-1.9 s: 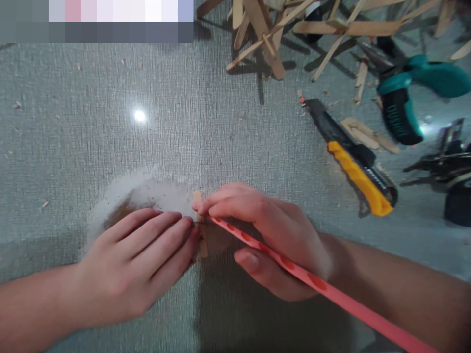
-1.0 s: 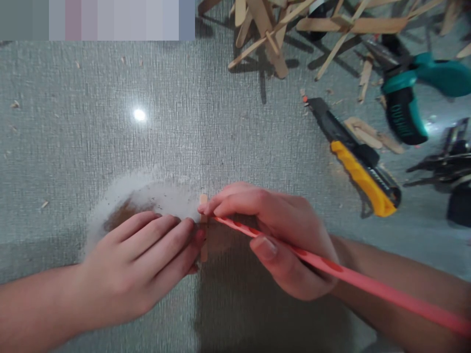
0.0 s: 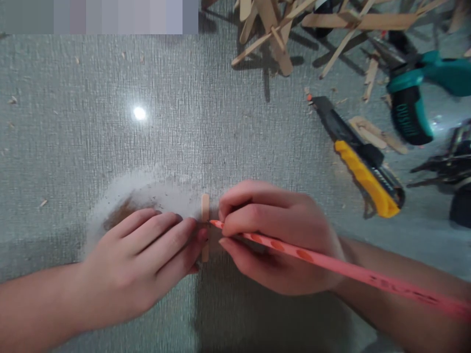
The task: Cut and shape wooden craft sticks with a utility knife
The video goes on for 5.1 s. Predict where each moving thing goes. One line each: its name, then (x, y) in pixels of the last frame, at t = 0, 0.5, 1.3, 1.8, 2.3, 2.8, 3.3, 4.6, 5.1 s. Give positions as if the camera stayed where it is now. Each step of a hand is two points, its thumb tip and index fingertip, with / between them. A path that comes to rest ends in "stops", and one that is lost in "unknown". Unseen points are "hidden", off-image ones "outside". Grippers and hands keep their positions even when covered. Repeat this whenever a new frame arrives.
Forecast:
pink pencil: (331, 264) (329, 272) (327, 271) (327, 269) (326, 268) (324, 268) (321, 257) stops
right hand: (228, 234)/(232, 248) (226, 233)/(245, 253) (224, 231)/(245, 255) (224, 230)/(247, 253) (224, 229)/(244, 251) (220, 227)/(224, 242) (220, 224)/(227, 238) stops

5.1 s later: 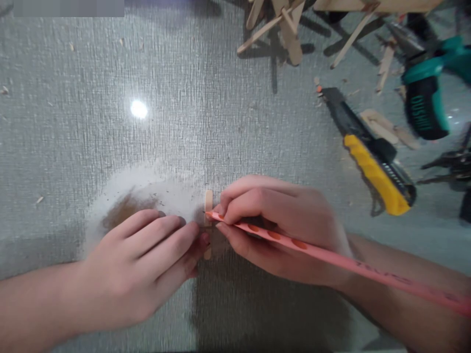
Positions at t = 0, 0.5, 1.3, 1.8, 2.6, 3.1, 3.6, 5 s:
pink pencil: (331, 258) (336, 262) (329, 276) (332, 276) (331, 268) (332, 267) (306, 282) (320, 288)
left hand: (191, 257)/(200, 245) (191, 255)/(201, 242) (191, 251)/(203, 242) (192, 253)/(204, 241) (192, 253)/(204, 243) (191, 251)/(203, 242) (191, 252)/(201, 244) (182, 254)/(205, 238)
right hand: (224, 220)/(231, 234) (231, 226)/(246, 249) (228, 230)/(251, 257) (226, 231)/(251, 256) (227, 229)/(254, 253) (229, 226)/(253, 252) (234, 225)/(225, 237) (231, 222)/(225, 235)

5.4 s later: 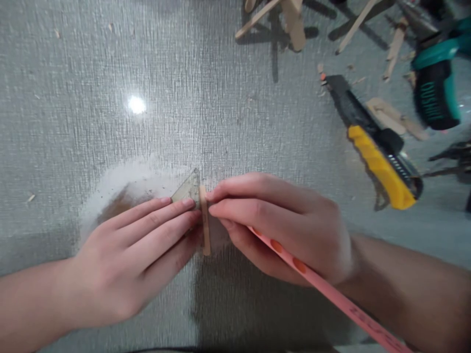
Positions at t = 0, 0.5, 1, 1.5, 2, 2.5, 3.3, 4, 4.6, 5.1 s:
pink pencil: (322, 285) (320, 284) (329, 271) (317, 282) (316, 279) (317, 278) (322, 277) (324, 274) (327, 277) (334, 276)
wooden craft stick: (205, 220) (205, 220) (192, 223) stops
right hand: (228, 218)/(223, 232) (230, 214)/(220, 230) (229, 221)/(235, 237) (221, 227)/(236, 251) (225, 224)/(237, 250) (224, 224)/(227, 243) (222, 224)/(237, 249) (223, 226)/(247, 253) (222, 227)/(251, 254) (222, 223)/(246, 253)

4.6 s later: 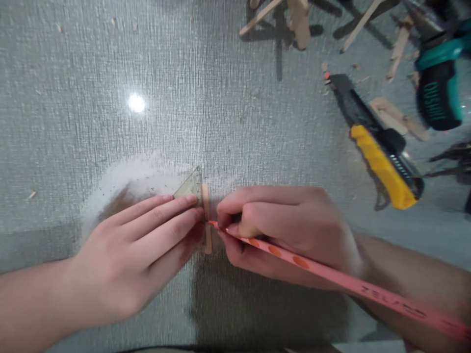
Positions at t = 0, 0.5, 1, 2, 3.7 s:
pink pencil: (330, 275) (337, 274) (359, 243) (242, 201) (217, 92)
clear triangle ruler: (192, 190) (191, 191) (184, 189) (171, 210) (162, 169)
left hand: (183, 248)/(201, 231) (180, 249)/(200, 233) (183, 239)/(197, 231) (159, 189)/(130, 222) unknown
right hand: (224, 225)/(253, 253) (224, 221)/(249, 251) (230, 217)/(259, 235) (226, 179)/(217, 191) (243, 131)/(259, 97)

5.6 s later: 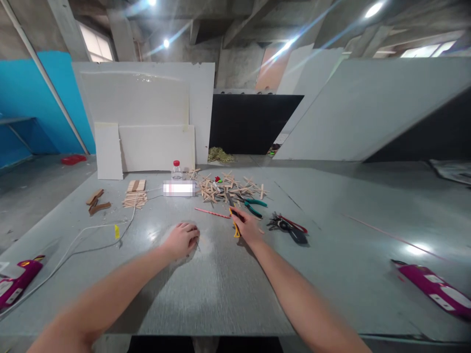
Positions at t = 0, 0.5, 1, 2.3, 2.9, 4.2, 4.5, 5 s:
yellow and black utility knife: (235, 219) (241, 216) hidden hidden (233, 228) (235, 231) (232, 232) (231, 236)

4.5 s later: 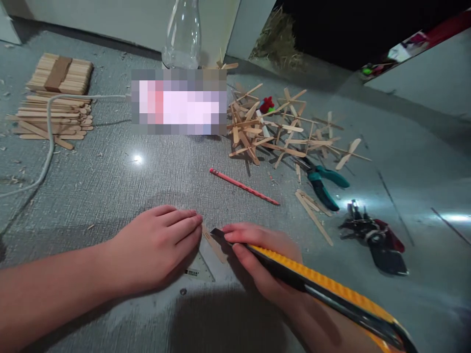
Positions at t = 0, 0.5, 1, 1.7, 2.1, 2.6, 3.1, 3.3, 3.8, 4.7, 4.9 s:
yellow and black utility knife: (309, 284) (298, 288) (296, 289) (295, 290) (279, 294) (274, 299) (272, 300) (272, 300) (283, 297) (272, 296) (268, 299)
left hand: (194, 243)/(205, 232) (194, 244)/(205, 232) (194, 245)/(204, 230) (196, 244)/(204, 230) (199, 248)/(205, 231) (203, 276)/(201, 239) (203, 277)/(201, 237) (203, 276)/(200, 239) (202, 274)/(201, 238) (201, 276)/(202, 239) (200, 278)/(200, 238)
right hand: (233, 241)/(224, 244) (227, 246)/(217, 246) (226, 247)/(219, 250) (227, 249)/(219, 250) (223, 251)/(217, 257) (225, 253)/(217, 261) (226, 257)/(218, 265) (228, 259)/(220, 267) (232, 259)/(224, 265) (224, 253)/(218, 257) (224, 253)/(218, 261)

